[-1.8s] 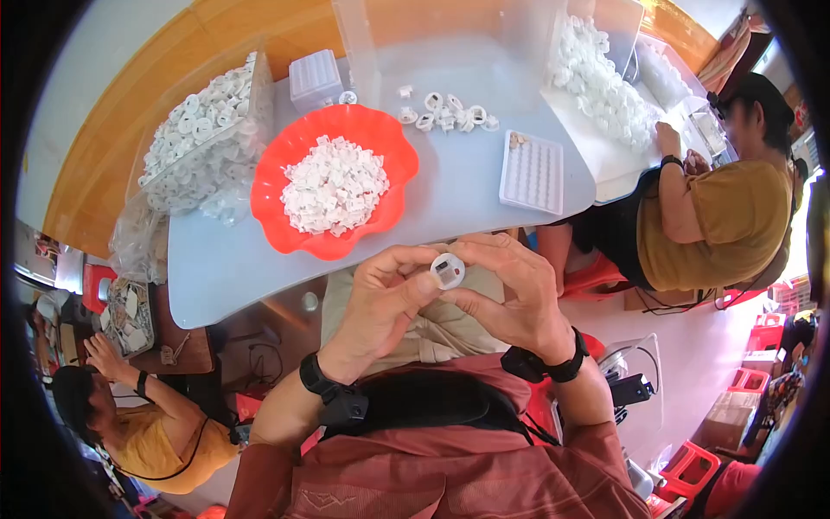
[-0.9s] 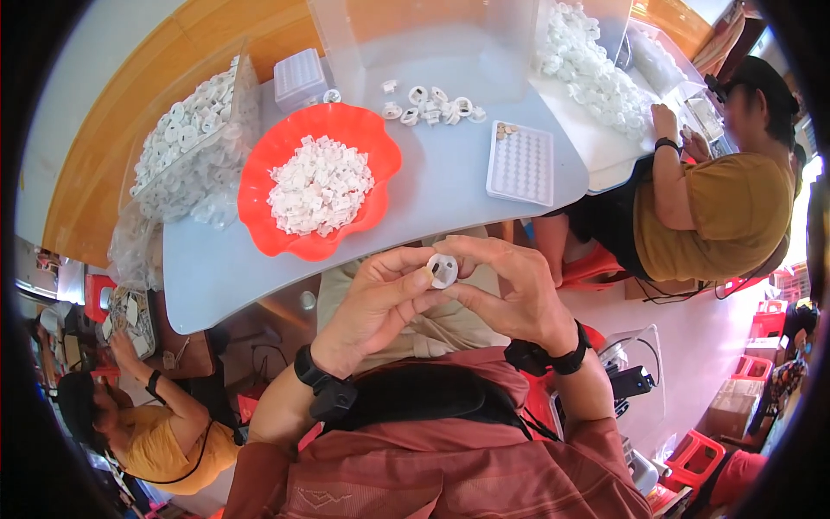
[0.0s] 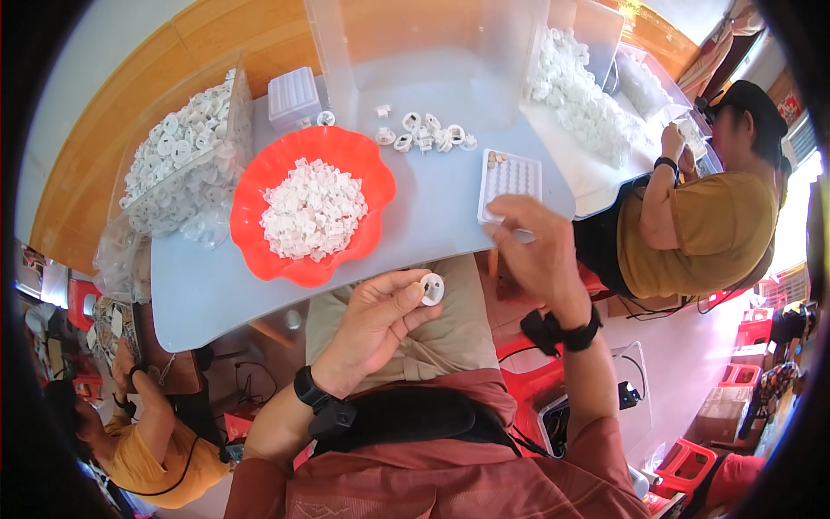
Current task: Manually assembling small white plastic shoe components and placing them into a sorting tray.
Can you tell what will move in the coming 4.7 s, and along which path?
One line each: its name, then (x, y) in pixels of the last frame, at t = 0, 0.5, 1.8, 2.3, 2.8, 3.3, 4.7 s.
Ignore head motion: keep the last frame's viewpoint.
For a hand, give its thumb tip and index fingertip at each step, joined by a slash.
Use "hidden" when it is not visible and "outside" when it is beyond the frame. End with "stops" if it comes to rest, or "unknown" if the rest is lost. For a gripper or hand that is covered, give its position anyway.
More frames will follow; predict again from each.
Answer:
small button cell battery: hidden (499, 159) (464, 258) (441, 277) (441, 288) (446, 291) hidden
left hand: (411, 288)/(427, 275) (413, 291)/(427, 275) (411, 278)/(424, 265) (419, 282)/(431, 267) (425, 291)/(434, 277) (431, 298)/(440, 281) (421, 282)/(431, 269)
right hand: (490, 235)/(491, 208) (512, 165)/(508, 158) (474, 263)/(469, 252) (456, 283)/(451, 275) (457, 290)/(453, 281) (452, 298)/(455, 286) (507, 166)/(506, 167)

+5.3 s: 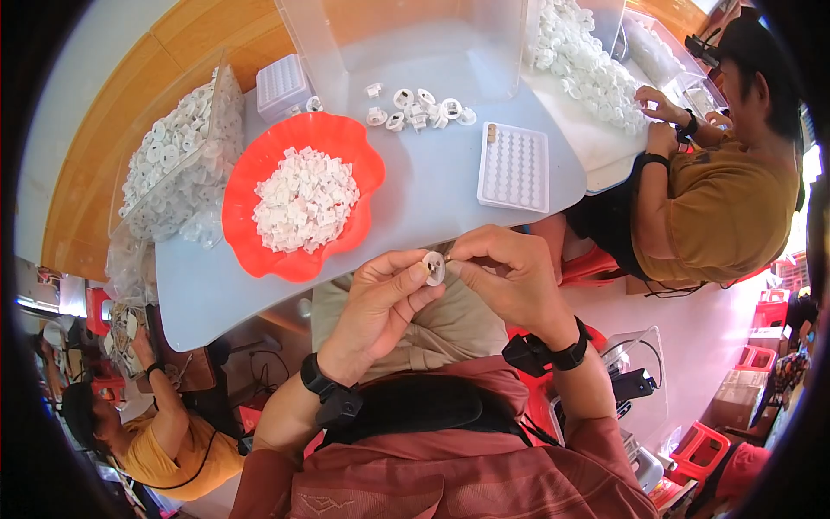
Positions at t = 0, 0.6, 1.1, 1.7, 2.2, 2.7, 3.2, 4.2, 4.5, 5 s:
round white plastic housing: (433, 269) (436, 270) (437, 273) (439, 271) (443, 272) (443, 277) (449, 284) (446, 297) (443, 303) (442, 312)
left hand: (413, 268)/(426, 254) (417, 271)/(428, 256) (422, 275)/(430, 260) (426, 277)/(432, 260) (430, 280)/(436, 261) (431, 284)/(439, 265) (436, 291)/(446, 272) (442, 312)/(446, 292) (446, 316)/(448, 299) (442, 324)/(446, 302)
right hand: (459, 267)/(456, 257) (456, 275)/(452, 267) (461, 277)/(455, 273) (460, 280)/(455, 272) (462, 281)/(458, 273) (458, 282)/(461, 275) (458, 285)/(465, 278) (463, 310)/(456, 289) (462, 314)/(456, 297) (456, 328)/(456, 320)

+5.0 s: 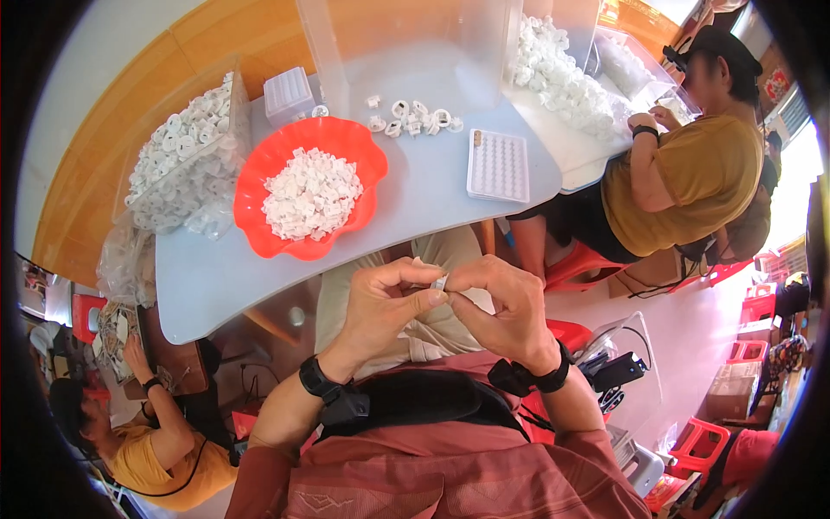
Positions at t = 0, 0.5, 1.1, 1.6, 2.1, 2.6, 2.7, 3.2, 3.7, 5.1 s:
round white plastic housing: (441, 283) (429, 286) (405, 278) (397, 284) (389, 282) (394, 288) (395, 289) (400, 290) (411, 292) (416, 298)
small white plastic cover: hidden hidden hidden hidden hidden (348, 188) (367, 193) (425, 236) (431, 273) (419, 294)
left hand: (441, 295)/(443, 275) (423, 295)/(429, 275) (394, 281)/(405, 268) (395, 297)/(401, 276) (386, 295)/(393, 275) (388, 298)/(397, 283) (389, 299)/(397, 284) (388, 293)/(397, 279) (392, 292)/(406, 279) (399, 299)/(413, 284)
right hand: (454, 296)/(455, 285) (440, 307)/(438, 287) (444, 156)/(446, 144) (356, 188)/(345, 186) (353, 199)/(347, 200) (356, 192)/(351, 185) (372, 199)/(365, 188) (422, 240)/(417, 222) (439, 277)/(435, 263) (431, 300)/(431, 288)

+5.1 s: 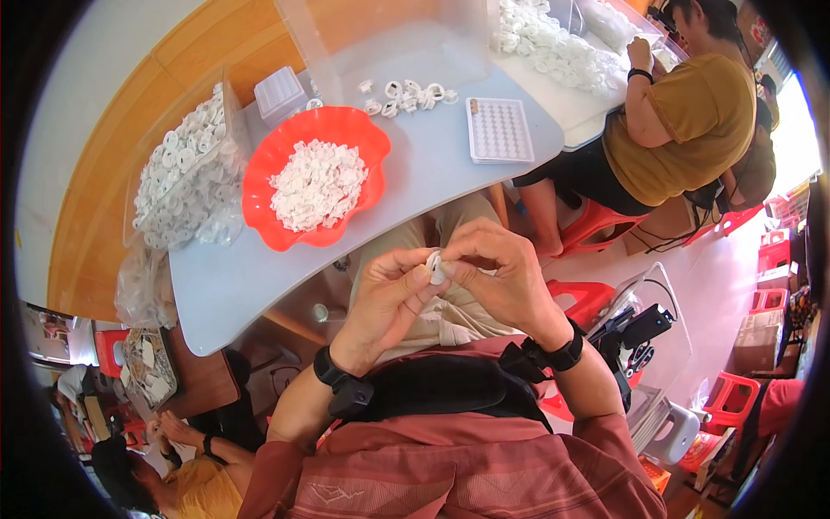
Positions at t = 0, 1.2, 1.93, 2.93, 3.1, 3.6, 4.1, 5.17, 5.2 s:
round white plastic housing: (436, 267) (448, 263) (450, 253) (449, 260) (447, 260) (439, 249) (439, 245) (445, 249) (445, 250)
small white plastic cover: (438, 263) (450, 258) (453, 251) (451, 257) (450, 257) (442, 245) (442, 241) (448, 245) (448, 245)
left hand: (420, 271)/(431, 255) (433, 268)/(445, 250) (437, 259)/(449, 241) (434, 264)/(444, 247) (432, 266)/(443, 249) (425, 256)/(435, 240) (425, 248)/(437, 232) (430, 250)/(444, 236) (430, 249)/(444, 236)
right hand: (451, 267)/(449, 255) (459, 267)/(461, 257) (461, 262)/(463, 244) (457, 260)/(460, 248) (455, 262)/(457, 252) (449, 250)/(452, 241) stops

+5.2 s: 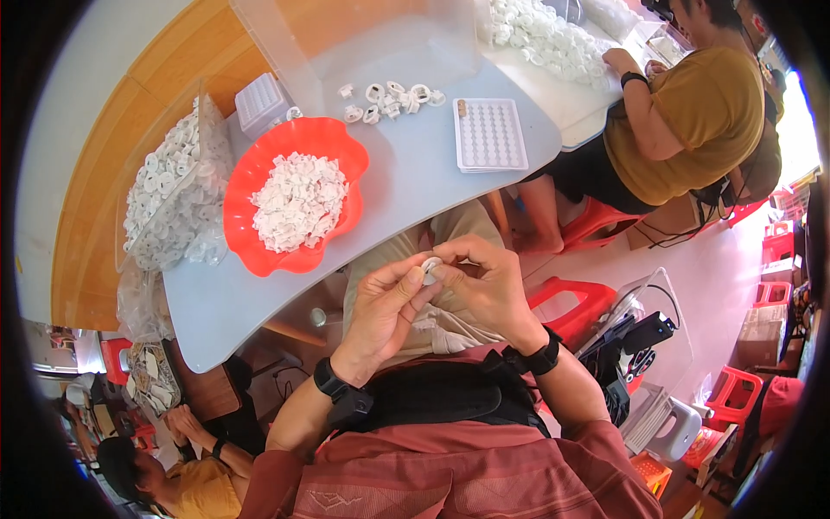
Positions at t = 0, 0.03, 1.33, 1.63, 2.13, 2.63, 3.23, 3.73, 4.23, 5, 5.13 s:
round white plastic housing: (431, 270) (430, 270) (432, 268) (433, 269) (436, 273) stops
right hand: (439, 268)/(437, 255) (439, 268)/(438, 255) (444, 269)/(444, 259) (444, 275)/(449, 264) (448, 276)/(448, 267) (451, 276)/(450, 268) (454, 275)/(452, 267) (457, 274)/(455, 269) (454, 275)/(456, 266) (459, 271)/(449, 259) (456, 276)/(447, 261)

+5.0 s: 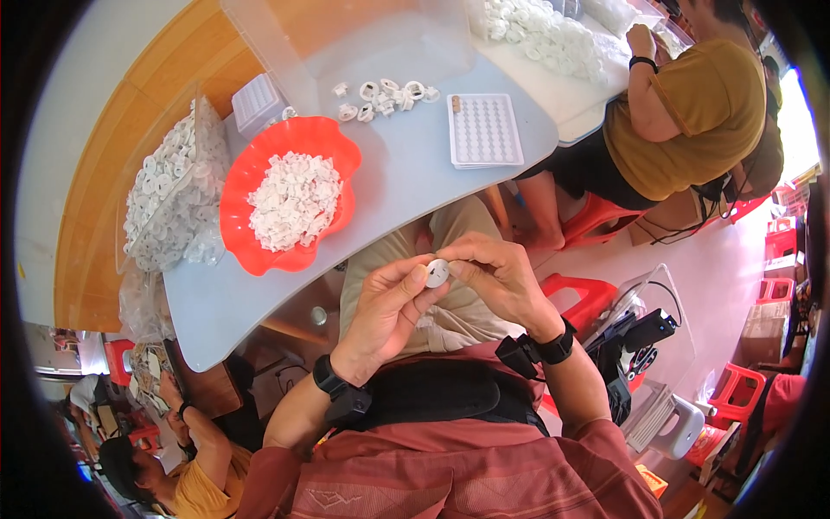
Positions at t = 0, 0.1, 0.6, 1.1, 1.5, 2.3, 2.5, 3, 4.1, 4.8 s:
round white plastic housing: (437, 272) (436, 273) (436, 275) (422, 280) hidden hidden hidden hidden hidden hidden
left hand: (418, 271)/(432, 260) (417, 270)/(431, 258) (420, 275)/(434, 258) (407, 286)/(415, 267) (242, 239)/(234, 220) (240, 212)/(231, 197) (268, 244)/(258, 232) (322, 283)/(293, 261) (322, 281)/(296, 270) (326, 285)/(300, 271)
right hand: (453, 269)/(442, 256) (450, 274)/(440, 258) (437, 294)/(437, 257) (423, 302)/(418, 262) (414, 314)/(404, 275) (411, 303)/(399, 279) (403, 292)/(392, 269) (367, 244)/(355, 226) (338, 186)/(336, 186) (387, 111)/(382, 108)

